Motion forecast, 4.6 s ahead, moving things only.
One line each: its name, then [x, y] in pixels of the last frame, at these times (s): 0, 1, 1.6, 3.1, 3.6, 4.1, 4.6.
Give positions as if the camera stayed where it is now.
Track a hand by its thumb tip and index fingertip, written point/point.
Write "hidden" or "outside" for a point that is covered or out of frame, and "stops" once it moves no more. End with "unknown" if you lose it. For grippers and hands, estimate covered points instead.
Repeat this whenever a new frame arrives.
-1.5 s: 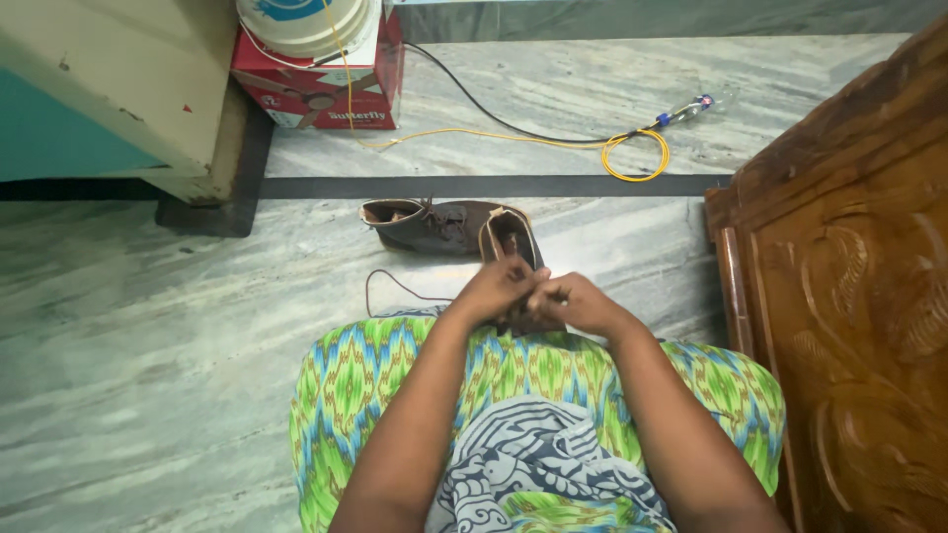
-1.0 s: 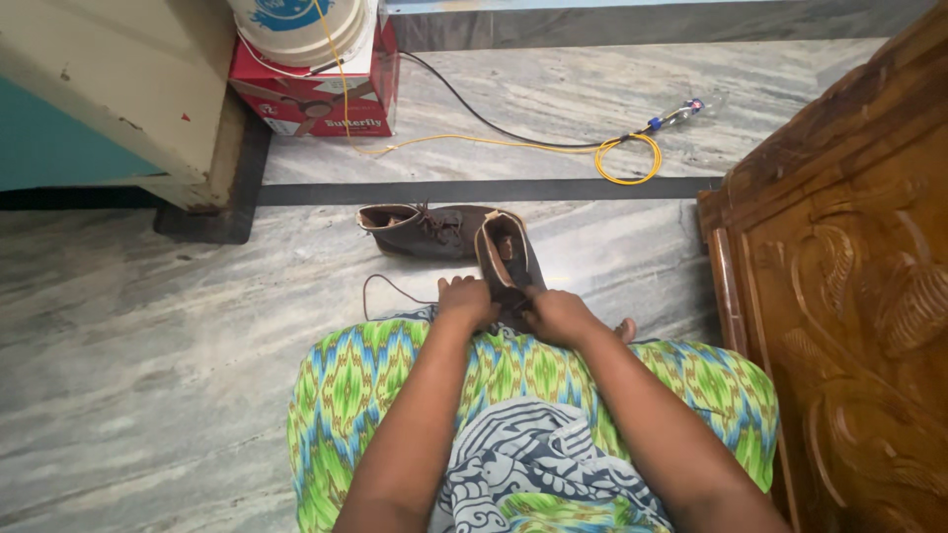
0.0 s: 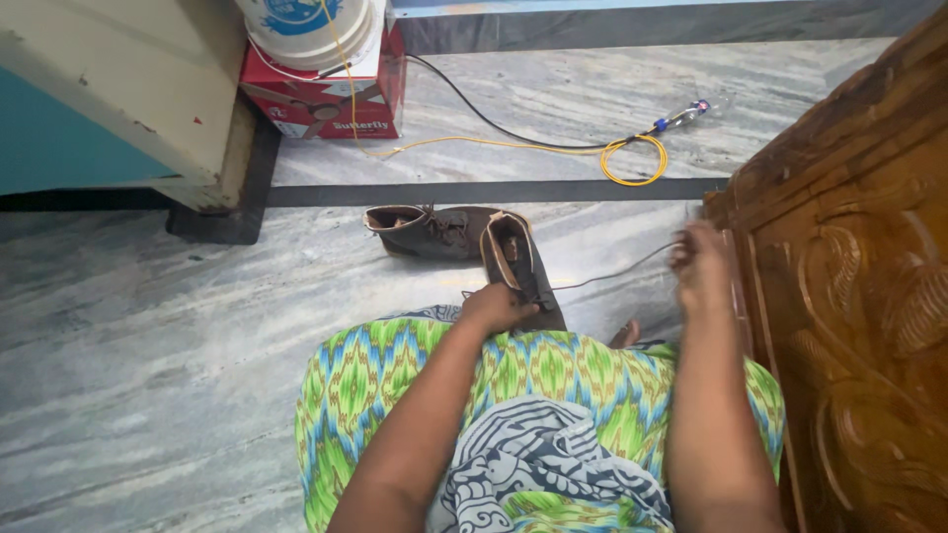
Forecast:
brown shoelace: [590, 281] [593, 265] [587, 270] [546, 300] [551, 289] [535, 316] [530, 315]
left hand: [531, 309]/[512, 310] [542, 317]/[531, 292] [536, 304]/[533, 302] [529, 288]/[522, 305] [551, 304]/[543, 330] [535, 306]/[524, 322] [525, 321]/[532, 304]
right hand: [693, 224]/[692, 227] [569, 297]/[575, 284] [575, 302]/[577, 290] [546, 317]/[541, 313] [543, 341]/[536, 353] [538, 315]/[523, 302] [539, 300]/[536, 308]

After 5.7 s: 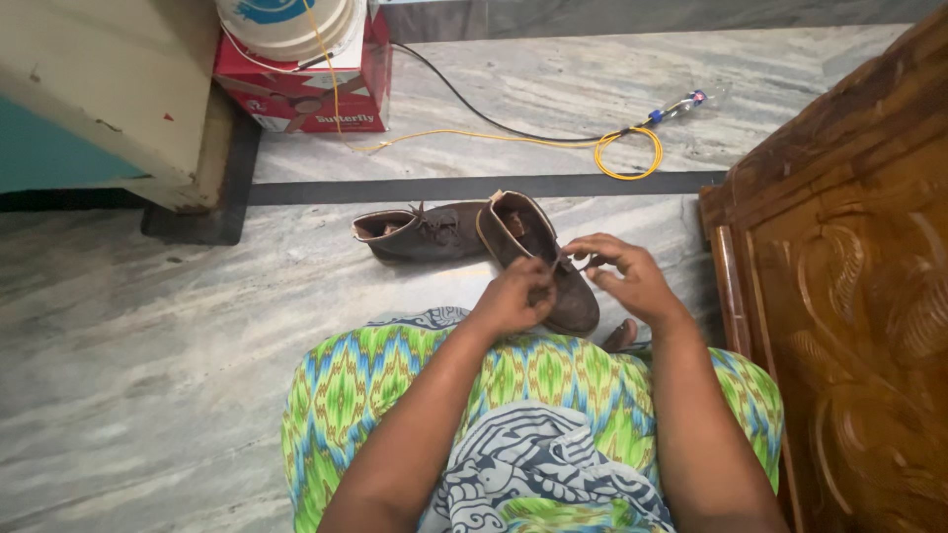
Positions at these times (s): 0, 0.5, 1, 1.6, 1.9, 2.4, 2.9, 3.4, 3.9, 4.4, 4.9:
brown shoelace: [563, 264] [550, 272] [562, 279] [541, 269] [539, 280] [545, 270] [550, 266] [558, 261] [558, 260] [571, 244] [660, 279]
left hand: [546, 304]/[550, 292] [561, 343]/[560, 324] [554, 351]/[557, 325] [535, 277]/[530, 288] [524, 279]/[520, 281] [542, 271]/[541, 275] [543, 267]/[542, 271] [548, 268]/[550, 271] [548, 263]/[551, 264] [538, 275]/[541, 271] [532, 309]/[521, 293]
right hand: [587, 277]/[570, 252] [749, 308]/[733, 274] [780, 301]/[786, 265] [531, 312]/[517, 308] [556, 281]/[557, 276] [554, 258]/[561, 258] [555, 262]/[561, 258] [565, 257]/[564, 252] [564, 255]/[561, 256] [626, 218]/[615, 221] outside/[946, 340]

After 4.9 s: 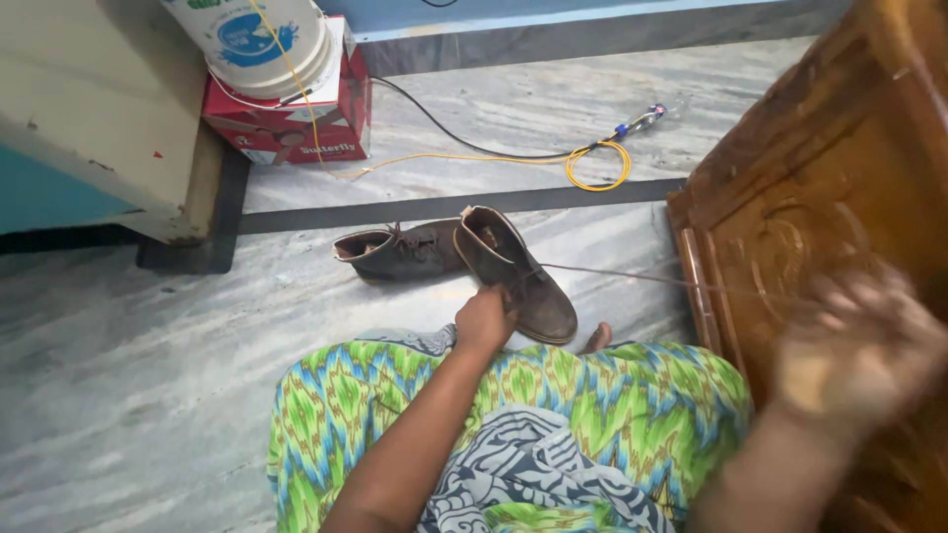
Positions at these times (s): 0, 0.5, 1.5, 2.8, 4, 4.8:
brown shoelace: [622, 275] [647, 342] [566, 276] [506, 285] [477, 301] [408, 329]
left hand: [515, 315]/[504, 300] [590, 328]/[582, 274] [519, 306]/[502, 296] [501, 284]/[498, 288] [423, 314]/[418, 307] [189, 382]/[188, 382]
right hand: [896, 315]/[874, 314] outside [595, 212]/[587, 208] [516, 276]/[514, 271] [548, 286]/[550, 260] [547, 295]/[551, 292]

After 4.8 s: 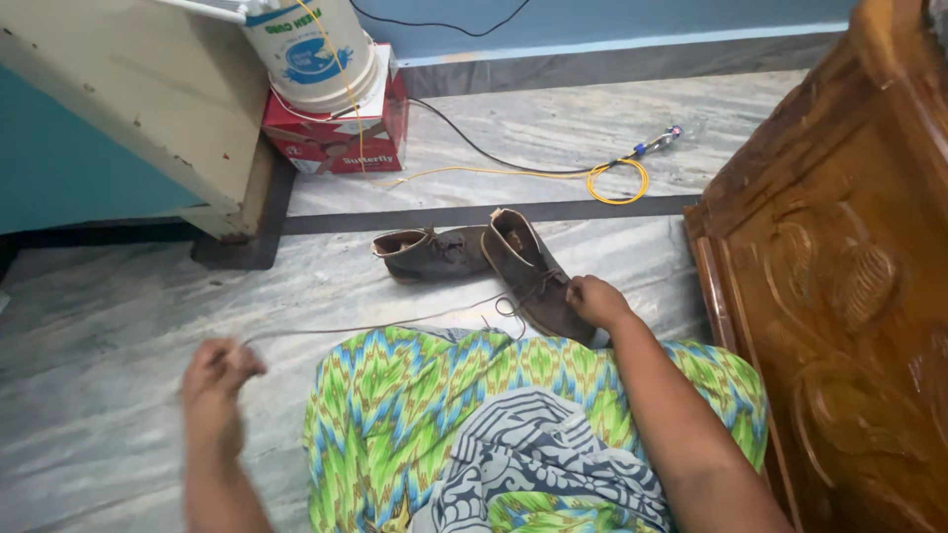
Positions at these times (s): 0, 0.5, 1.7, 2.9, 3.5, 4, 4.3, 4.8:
dark brown leather boot: [535, 278] [538, 268] [542, 245] [542, 245] [542, 245] [540, 258] [540, 268] [537, 271]
brown shoelace: [444, 314] [478, 295] [563, 273] [547, 275] [533, 298] [554, 291] stops
left hand: [250, 348]/[248, 348] [525, 303]/[519, 296] [562, 289]/[566, 298] [526, 253]/[538, 260] [526, 256]/[534, 263] [550, 290]/[554, 292] [546, 287]/[545, 294] [546, 287]/[542, 296]
right hand: [569, 295]/[572, 294] [567, 296]/[566, 295] [598, 243]/[590, 259] [565, 272]/[567, 293] [536, 329]/[555, 339] [552, 277]/[555, 270] [559, 276]/[557, 276] [557, 280]/[554, 278]

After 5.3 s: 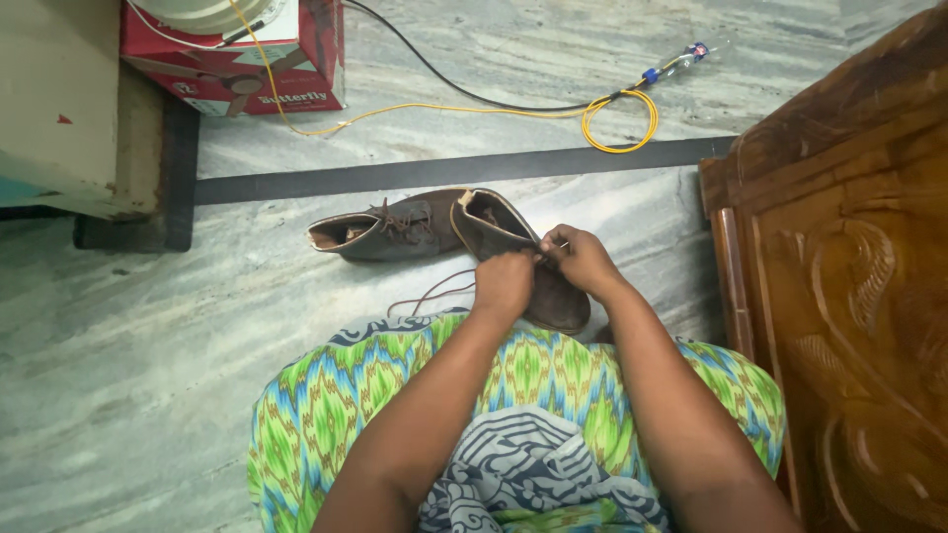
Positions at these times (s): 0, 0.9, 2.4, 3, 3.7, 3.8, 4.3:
brown shoelace: [541, 256] [591, 265] [597, 344] [536, 263] [510, 265] stops
left hand: [535, 259]/[530, 265] [525, 289]/[511, 273] [586, 355]/[601, 319] [515, 257]/[501, 241] [494, 264]/[450, 224] [498, 264]/[457, 225] [504, 263]/[487, 241]
right hand: [547, 246]/[547, 248] [843, 288]/[825, 294] [701, 359]/[683, 358] [561, 279]/[554, 264] [519, 265]/[513, 259] [520, 262]/[513, 258] [519, 260]/[516, 250]

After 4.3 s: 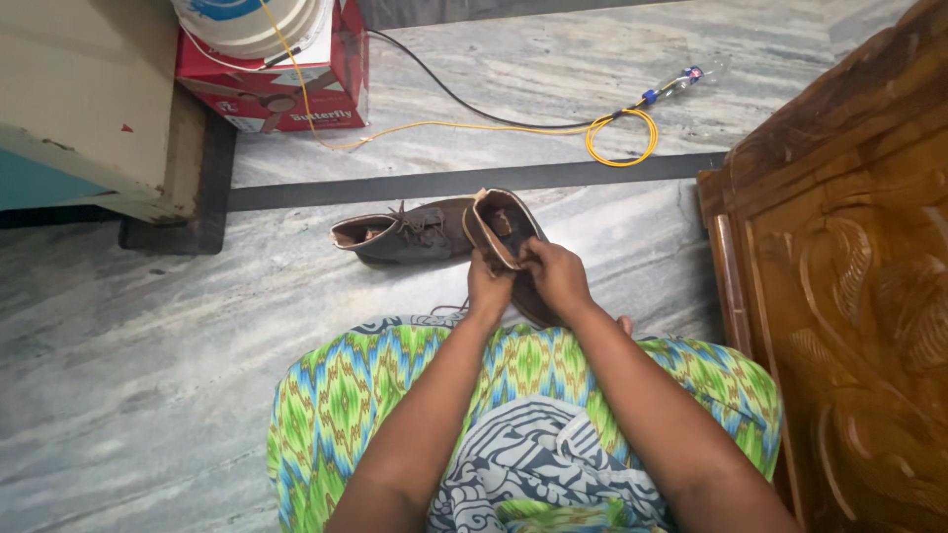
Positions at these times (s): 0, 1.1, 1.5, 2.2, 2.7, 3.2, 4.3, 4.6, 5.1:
dark brown leather boot: [515, 259] [526, 259] [522, 263] [526, 263] [525, 259] [521, 255] [524, 250] [533, 261] [537, 259]
brown shoelace: [520, 266] [460, 304] [467, 316] [465, 312] [482, 318] [483, 285] [525, 283] [565, 257] [577, 236]
left hand: [514, 267]/[498, 246] [379, 336]/[371, 321] [409, 343]/[406, 324] [396, 343]/[390, 323] [411, 375]/[400, 361] [459, 273]/[456, 261] [518, 309]/[527, 285] [536, 289]/[529, 281] [541, 276]/[543, 244]
right hand: [529, 262]/[527, 252] [552, 261]/[548, 240] [542, 258]/[543, 245] [551, 245]/[556, 228] [548, 270]/[551, 240] [522, 289]/[534, 284] [523, 310]/[526, 319] [619, 246]/[617, 264] [628, 215]/[623, 220]

